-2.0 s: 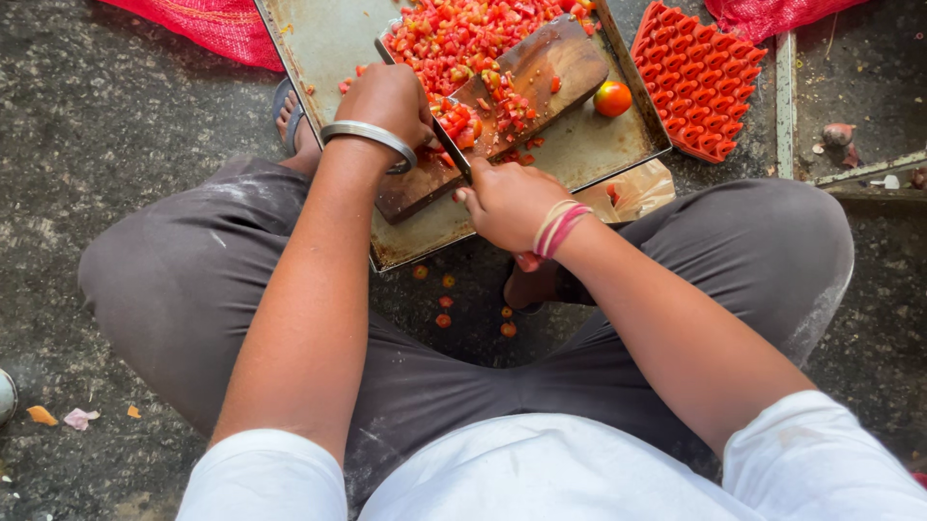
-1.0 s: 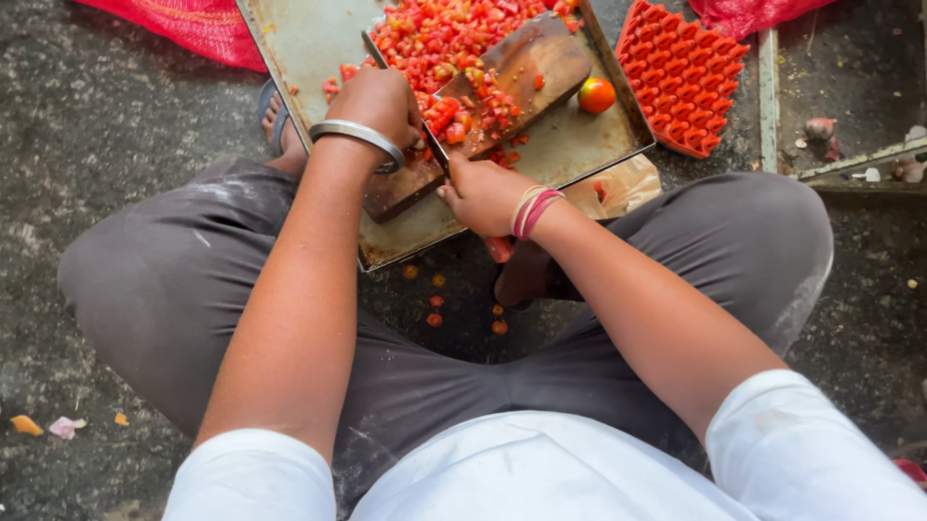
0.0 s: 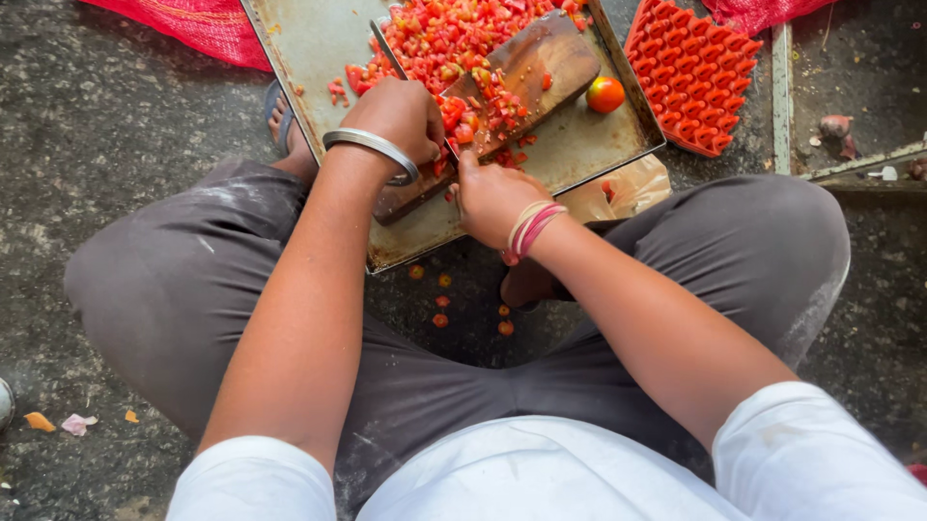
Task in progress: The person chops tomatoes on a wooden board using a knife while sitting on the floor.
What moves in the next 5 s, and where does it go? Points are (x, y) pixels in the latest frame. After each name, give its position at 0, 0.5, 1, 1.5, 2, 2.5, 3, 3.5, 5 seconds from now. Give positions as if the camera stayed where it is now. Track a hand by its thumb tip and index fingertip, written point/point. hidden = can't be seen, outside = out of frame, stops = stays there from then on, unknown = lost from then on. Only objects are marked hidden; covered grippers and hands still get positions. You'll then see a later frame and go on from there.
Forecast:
bunch of tomato pieces: (450, 122) (452, 124) (449, 129) (450, 117) (449, 128) (439, 137) (450, 128) (440, 129) (447, 134)
left hand: (427, 149)/(433, 142) (430, 150)/(434, 142) (422, 152)/(435, 137) (423, 149)/(425, 125) (422, 139)/(429, 132) (407, 140)/(413, 129) (420, 135)/(420, 133) (401, 143)/(410, 133) (419, 137)/(427, 130)
right hand: (451, 185)/(473, 178) (464, 182)/(486, 177) (463, 174)/(487, 179) (474, 185)/(494, 172) (464, 193)/(485, 195) (468, 174)/(487, 191) (456, 185)/(476, 192) (455, 188)/(474, 201) (460, 173)/(477, 172)

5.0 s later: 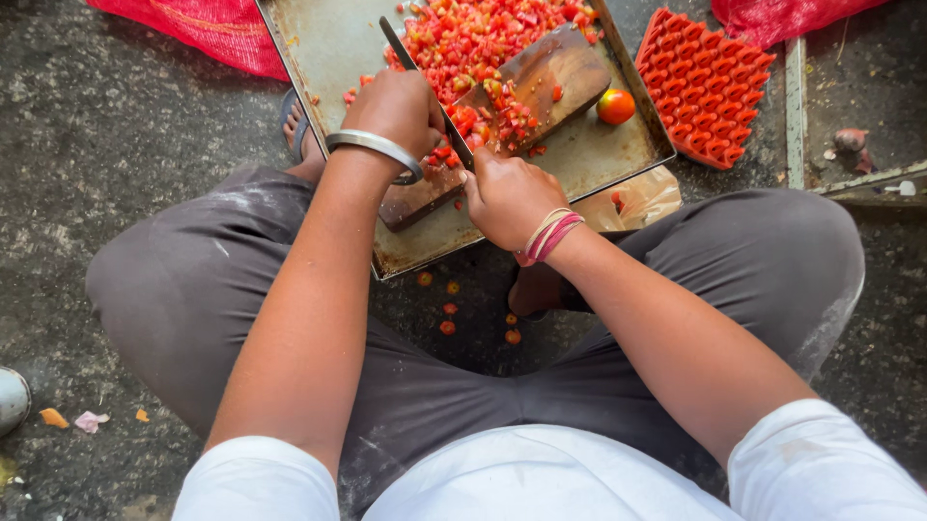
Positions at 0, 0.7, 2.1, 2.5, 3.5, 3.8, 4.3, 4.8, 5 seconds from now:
red-handled knife: (459, 148) (458, 146) (483, 139) (501, 163) (483, 143) (480, 147) (483, 144) stops
bunch of tomato pieces: (455, 136) (450, 141) (483, 121) (482, 124) (472, 130) (477, 124) stops
left hand: (427, 138)/(435, 131) (416, 144)/(427, 143) (460, 143)/(468, 128) (459, 146)/(465, 131) stops
right hand: (467, 176)/(485, 175) (465, 175)/(484, 170) (485, 168)/(506, 170) (508, 201)/(530, 199) (485, 173)/(506, 170) (477, 182)/(499, 165) (489, 181)/(507, 171) (482, 186)/(496, 173) (482, 173)/(505, 168)

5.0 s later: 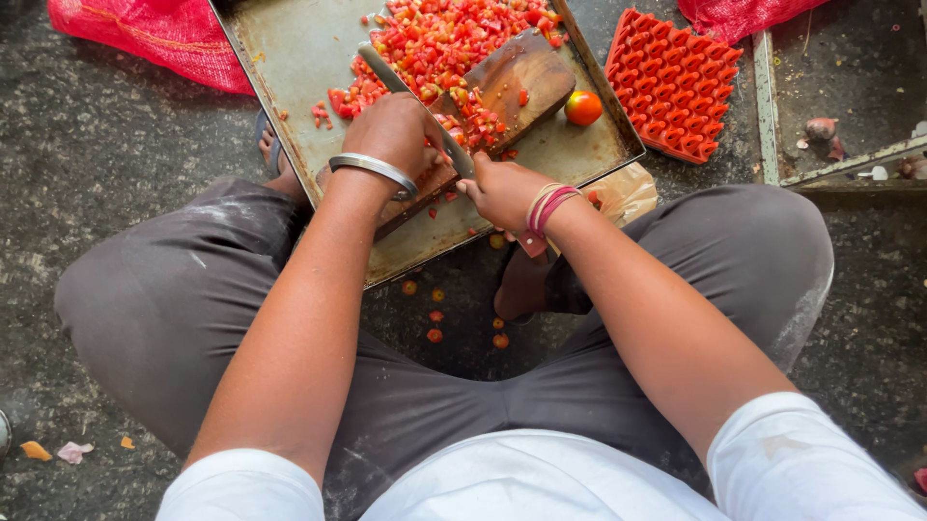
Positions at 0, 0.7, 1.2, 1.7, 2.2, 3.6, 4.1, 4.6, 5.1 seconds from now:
red-handled knife: (455, 152) (462, 127) (474, 133) (471, 139) (467, 140) (468, 146) (464, 154) (458, 154) (463, 129)
bunch of tomato pieces: (452, 136) (428, 150) (455, 146) (457, 139) (456, 142) (466, 139) (464, 136) (459, 138) (448, 158)
left hand: (430, 156)/(437, 149) (418, 134)/(413, 122) (454, 138)/(453, 124) (438, 122)/(447, 115) (440, 130)/(451, 120) (443, 140)/(448, 135) (440, 145)/(445, 137) (433, 146)/(439, 137) (435, 151)/(436, 139)
right hand: (460, 185)/(484, 179) (477, 159)/(498, 157) (486, 163)/(503, 162) (478, 181)/(500, 172) (471, 182)/(493, 172) (469, 177)/(488, 180) (467, 186)/(485, 180) (467, 192)/(482, 181) (476, 171)/(488, 159)

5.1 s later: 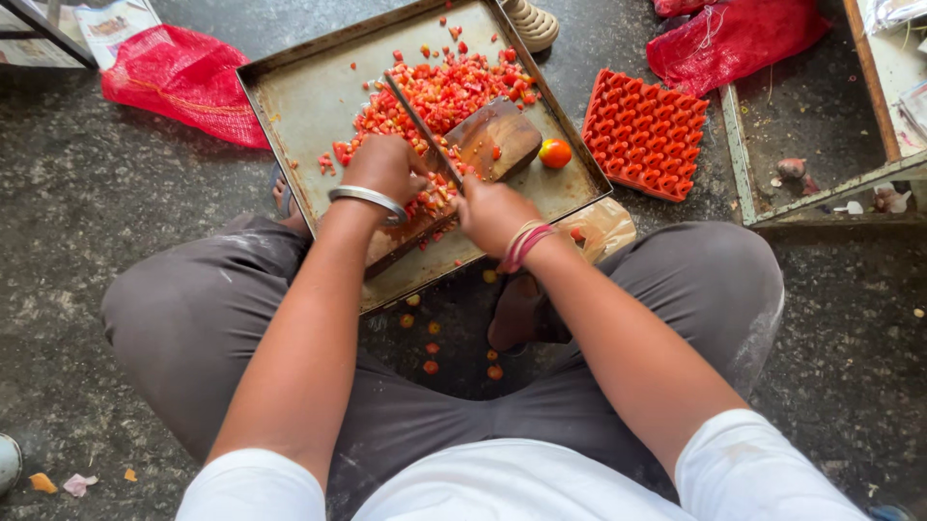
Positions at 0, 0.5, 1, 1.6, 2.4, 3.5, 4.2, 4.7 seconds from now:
red-handled knife: (446, 164) (410, 222) (451, 166) (499, 130) (503, 117) (442, 150) (438, 166) (439, 172)
bunch of tomato pieces: (435, 190) (425, 186) (449, 149) (463, 119) hidden hidden hidden hidden
left hand: (422, 183)/(424, 173) (390, 176)/(388, 167) (401, 180)/(397, 174) (433, 224)/(410, 159) (417, 133)/(418, 107) (423, 182)/(427, 174) stops
right hand: (458, 201)/(470, 191) (419, 249)/(436, 234) (467, 199)/(486, 193) (527, 155)/(534, 147) (530, 141)/(530, 130) (475, 187)/(488, 181) (455, 202)/(479, 197) (452, 203)/(477, 204)

